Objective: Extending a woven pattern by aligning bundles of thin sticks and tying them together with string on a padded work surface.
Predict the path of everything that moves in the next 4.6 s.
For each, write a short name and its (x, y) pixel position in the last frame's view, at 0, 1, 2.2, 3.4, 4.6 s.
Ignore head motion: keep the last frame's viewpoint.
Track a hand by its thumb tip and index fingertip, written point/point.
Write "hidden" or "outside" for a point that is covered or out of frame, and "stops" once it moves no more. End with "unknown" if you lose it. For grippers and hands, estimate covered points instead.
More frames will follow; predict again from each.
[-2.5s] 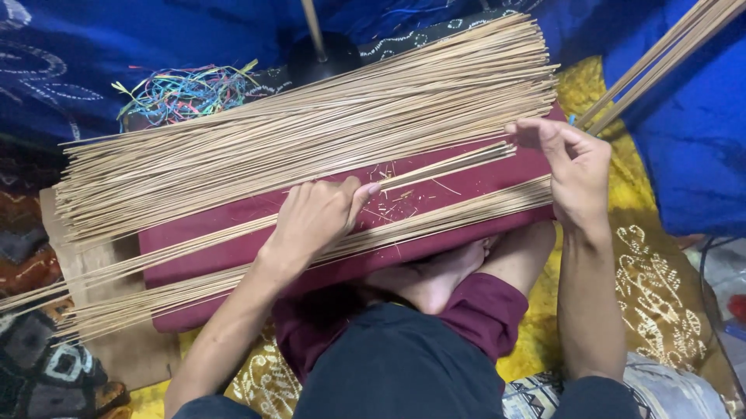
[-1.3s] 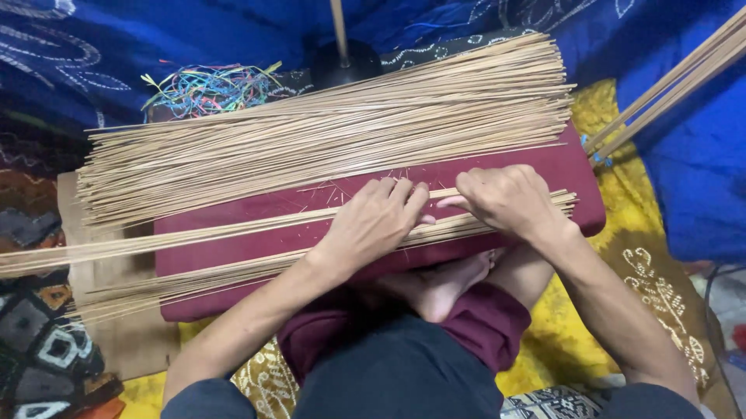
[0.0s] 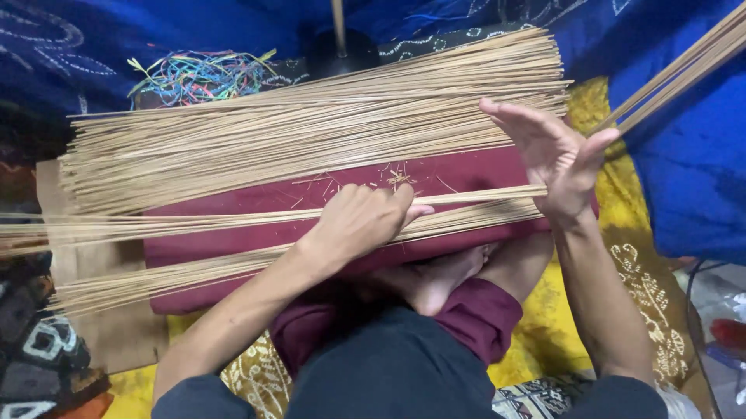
bundle of thin sticks: (291, 254) (303, 251) (314, 244) (309, 249) (316, 242)
left hand: (426, 209)/(392, 200) (360, 271)/(357, 240) (347, 240)/(354, 227) (346, 246)/(345, 230) (295, 243)/(294, 239)
right hand: (620, 144)/(500, 111) (528, 225)/(547, 200) (456, 206)/(452, 200) (466, 198)/(471, 199) (476, 206)/(471, 200)

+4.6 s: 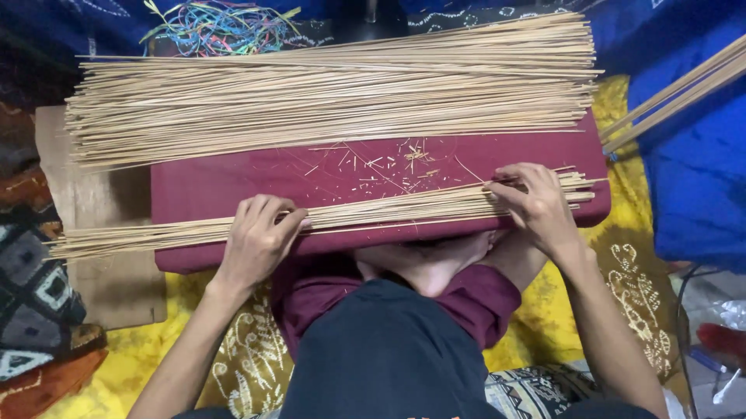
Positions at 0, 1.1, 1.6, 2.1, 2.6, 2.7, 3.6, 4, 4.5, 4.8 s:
bundle of thin sticks: (326, 218) (326, 217) (327, 218) (327, 227) (325, 211) (317, 207) (293, 203) (303, 210) (292, 195) (283, 197)
left hand: (304, 217)/(304, 213) (345, 214)/(348, 209) (358, 229)/(353, 201) (345, 239)/(336, 216) (329, 199)/(330, 198) (363, 193)/(365, 193) (395, 180)/(394, 171) (422, 185)/(418, 186) (403, 173)/(403, 172) (389, 175)/(391, 171)
right hand: (493, 195)/(488, 189) (427, 233)/(425, 234) (469, 168)/(483, 108) (463, 222)/(473, 197) (478, 196)/(485, 196) (465, 192)/(470, 192) (579, 193)/(581, 122) (654, 149)/(552, 87) (540, 192)/(528, 176) (516, 177)/(509, 180)

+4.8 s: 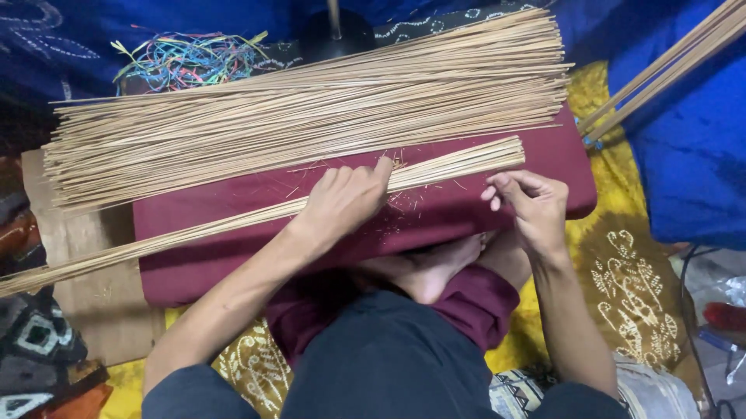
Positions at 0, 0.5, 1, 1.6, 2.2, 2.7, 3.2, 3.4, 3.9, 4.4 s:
left hand: (371, 183)/(373, 180) (359, 182)/(356, 174) (393, 191)/(357, 179) (395, 183)/(358, 181) (395, 189)/(360, 186) (392, 186)/(354, 185) (392, 190)/(359, 191) stops
right hand: (497, 174)/(490, 178) (547, 148)/(538, 168) (501, 155)/(513, 138) (522, 150)/(550, 147) (476, 168)/(481, 165) (581, 141)/(555, 150) (490, 168)/(506, 160) (487, 169)/(498, 160) (487, 163)/(488, 160) (498, 166)/(509, 160)

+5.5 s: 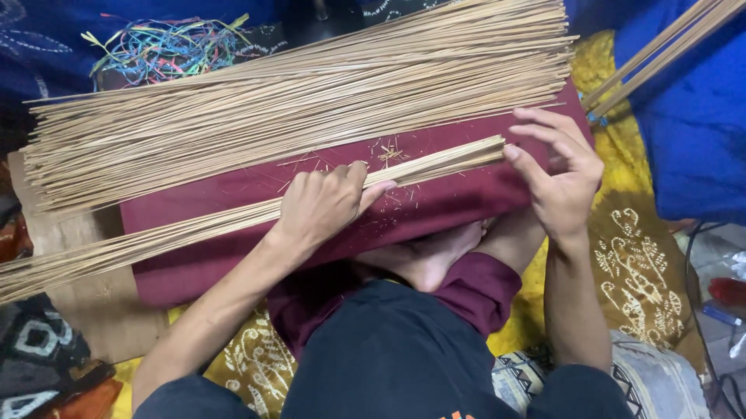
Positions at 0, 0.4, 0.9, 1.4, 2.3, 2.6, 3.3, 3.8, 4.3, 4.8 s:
bundle of thin sticks: (262, 213) (262, 214) (262, 212) (263, 215) (264, 214) (263, 217) (261, 213) (248, 219) (268, 213) (265, 231)
left hand: (385, 188)/(349, 185) (385, 191)/(351, 189) (383, 193)/(349, 191) (388, 196)/(353, 191) (385, 197)/(351, 191) (386, 197)/(351, 192) (377, 180)/(344, 182) (356, 177)/(326, 184) (394, 202)/(357, 187) (382, 225)/(355, 214)
right hand: (501, 145)/(511, 127) (480, 153)/(480, 153) (537, 135)/(527, 139) (481, 155)/(481, 160) (487, 165)/(492, 151) (480, 158)/(480, 156) (495, 155)/(500, 136) (468, 152)/(464, 158) (480, 148)/(471, 163) (487, 158)/(483, 173)

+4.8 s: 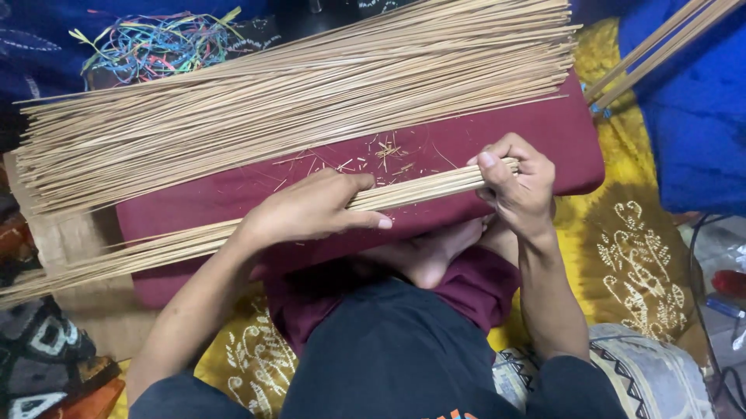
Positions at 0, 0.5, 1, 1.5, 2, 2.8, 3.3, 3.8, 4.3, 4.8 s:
bundle of thin sticks: (262, 228) (261, 208) (271, 211) (264, 214) (263, 216) (259, 219) (254, 217) (254, 223) (259, 219) (261, 223)
left hand: (381, 221)/(353, 211) (384, 198)/(342, 207) (404, 211)/(357, 201) (394, 202)/(346, 196) (395, 203)/(350, 198) (383, 210)/(347, 200) (380, 203)/(333, 202) (389, 217)/(353, 202) (404, 197)/(406, 191) (395, 187)/(390, 190)
right hand: (487, 153)/(483, 168) (613, 136)/(520, 79) (640, 161)/(530, 74) (513, 186)/(511, 166) (511, 187)/(514, 180) (474, 157)/(471, 165) (509, 162)/(480, 139) (446, 187)/(465, 191) (451, 192)/(466, 191) (451, 198)/(467, 195)

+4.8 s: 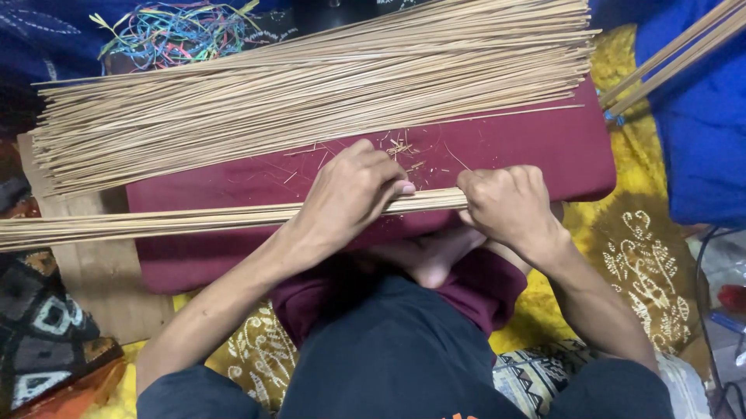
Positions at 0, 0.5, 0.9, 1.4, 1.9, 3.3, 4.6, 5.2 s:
bundle of thin sticks: (268, 214) (267, 219) (269, 209) (290, 194) (267, 213) (257, 214) (256, 222) (252, 214)
left hand: (407, 183)/(401, 186) (358, 124)/(341, 140) (414, 227)/(413, 179) (248, 199)/(244, 186) (423, 178)/(428, 175) (401, 189)/(401, 193) (431, 193)/(404, 197) (413, 206)/(384, 196)
right hand: (461, 197)/(477, 194) (462, 194)/(483, 193) (467, 190)/(486, 189) (548, 166)/(549, 162) (480, 185)/(497, 184) (494, 172)/(468, 110) (460, 199)/(479, 197) (466, 194)/(487, 193)

